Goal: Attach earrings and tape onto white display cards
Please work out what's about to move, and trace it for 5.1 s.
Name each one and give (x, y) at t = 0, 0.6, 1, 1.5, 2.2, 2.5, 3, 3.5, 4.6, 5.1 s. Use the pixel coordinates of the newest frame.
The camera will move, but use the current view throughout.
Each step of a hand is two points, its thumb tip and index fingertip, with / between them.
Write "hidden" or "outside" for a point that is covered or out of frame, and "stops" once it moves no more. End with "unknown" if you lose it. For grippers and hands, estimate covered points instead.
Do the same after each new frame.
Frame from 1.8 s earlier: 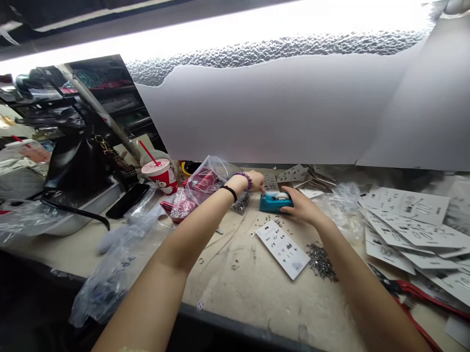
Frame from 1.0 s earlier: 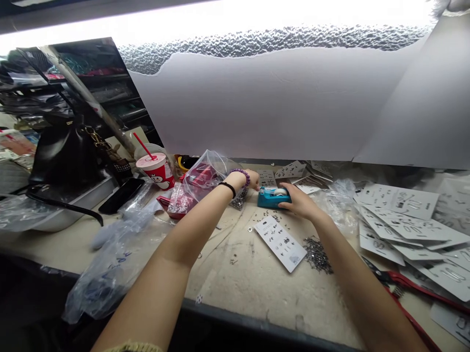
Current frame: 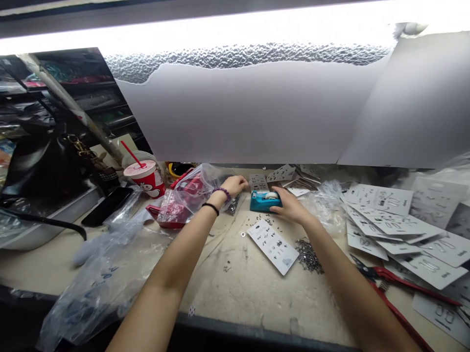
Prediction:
white earring display card: (272, 245) (272, 245) (275, 247) (277, 250) (273, 249) (272, 249) (287, 227) (285, 226) stops
strip of clear tape: (250, 190) (278, 225) (277, 226) (274, 230) hidden hidden hidden hidden hidden hidden
left hand: (249, 186)/(247, 188) (273, 226)/(274, 227) (264, 222)/(259, 218) (265, 233)/(260, 225) (263, 227)/(258, 223) (262, 226)/(253, 227) (278, 218)/(278, 218) (282, 222)/(279, 219) (281, 225)/(276, 221) (285, 226)/(277, 221)
right hand: (270, 207)/(270, 188) (282, 224)/(281, 225) (288, 225)/(287, 226) (286, 231)/(285, 234) (279, 234)/(277, 235) (279, 235)/(278, 236) (298, 221)/(297, 222) (289, 228)/(289, 230) (287, 228)/(290, 234) (284, 229)/(289, 235)

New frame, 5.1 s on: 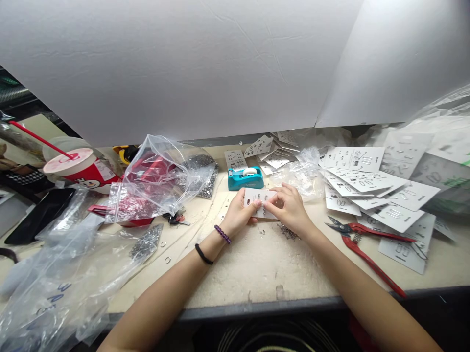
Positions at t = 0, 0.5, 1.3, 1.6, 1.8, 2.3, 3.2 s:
white earring display card: (261, 203) (266, 198) (263, 197) (262, 198) (263, 198) (372, 149) (390, 171)
left hand: (264, 200)/(256, 197) (262, 201)/(255, 201) (252, 188)/(250, 184) (246, 186)/(248, 182) (255, 192)/(250, 185) (251, 189)/(251, 182) (280, 230)/(316, 249)
right hand: (263, 204)/(269, 208) (265, 201)/(277, 188) (275, 191)/(282, 178) (275, 191)/(272, 188) (276, 190)/(273, 189) (381, 165)/(372, 155) (334, 282)/(295, 292)

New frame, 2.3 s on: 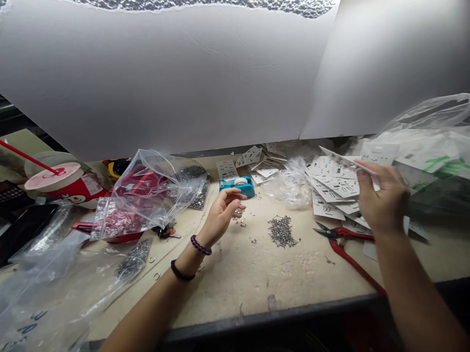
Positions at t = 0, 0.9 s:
white earring display card: (347, 160) (349, 184)
left hand: (241, 199)/(241, 193) (266, 238)/(299, 256)
right hand: (354, 175)/(347, 165) (306, 285)/(277, 298)

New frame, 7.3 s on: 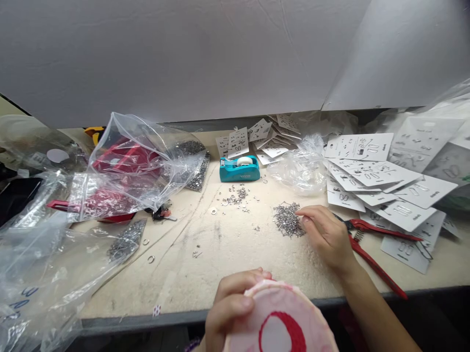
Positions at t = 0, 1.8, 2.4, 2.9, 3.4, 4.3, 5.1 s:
white earring display card: hidden hidden hidden (252, 164) (248, 165) (211, 151) (267, 204)
red paper cup with lid and straw: (279, 323) hidden (277, 295) stops

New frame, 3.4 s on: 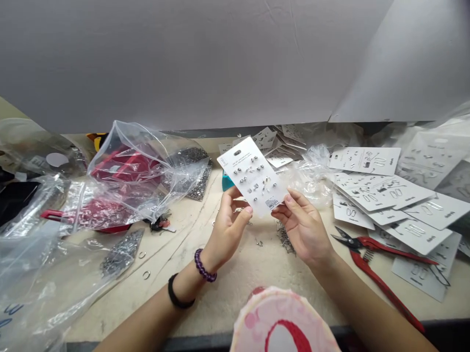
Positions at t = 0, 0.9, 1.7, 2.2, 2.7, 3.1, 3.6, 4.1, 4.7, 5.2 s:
white earring display card: (253, 177) (216, 164) (268, 219) stops
left hand: (250, 205)/(246, 188) (225, 187)/(219, 177) (226, 178)/(228, 172) (233, 168)/(231, 170) (234, 165)/(230, 171) (219, 165)/(213, 172) (221, 169)/(215, 176) (219, 165)/(216, 171) (207, 159)/(204, 165) (212, 155)/(209, 165)
right hand: (285, 196)/(284, 191) (327, 178)/(323, 171) (274, 182)/(272, 175) (251, 182)/(245, 169) (250, 183)/(245, 168) (250, 182)/(246, 167) (250, 182)/(247, 166) (250, 182)/(248, 165) (251, 183)/(248, 164) (240, 177)/(241, 160)

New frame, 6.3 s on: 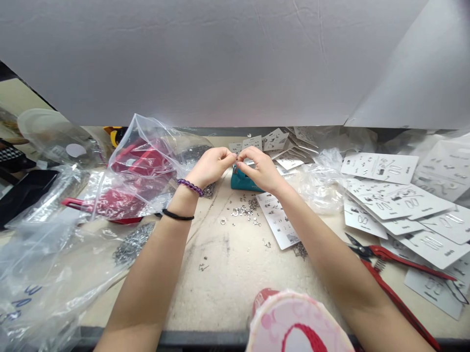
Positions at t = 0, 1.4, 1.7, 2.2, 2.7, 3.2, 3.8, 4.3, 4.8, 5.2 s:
white earring display card: (278, 221) (278, 221) (278, 221) (278, 221) (278, 221) (284, 219) (280, 197) (273, 198) stops
strip of clear tape: (237, 159) (235, 168) (234, 169) (237, 150) (257, 149) hidden hidden hidden hidden hidden
left hand: (235, 155)/(226, 165) (232, 163)/(226, 170) (232, 165)/(226, 170) (227, 143)/(231, 153) (247, 148)/(241, 135) (275, 220)/(268, 212) (273, 208)/(270, 198) (272, 206)/(266, 197) stops
right hand: (239, 162)/(240, 166) (238, 166)/(243, 176) (239, 166)/(243, 175) (241, 152)/(242, 156) (270, 139)/(270, 145) (291, 210)/(293, 195) (306, 204)/(304, 206) (292, 215)/(290, 218) (289, 213)/(287, 217) (288, 214)/(286, 219)

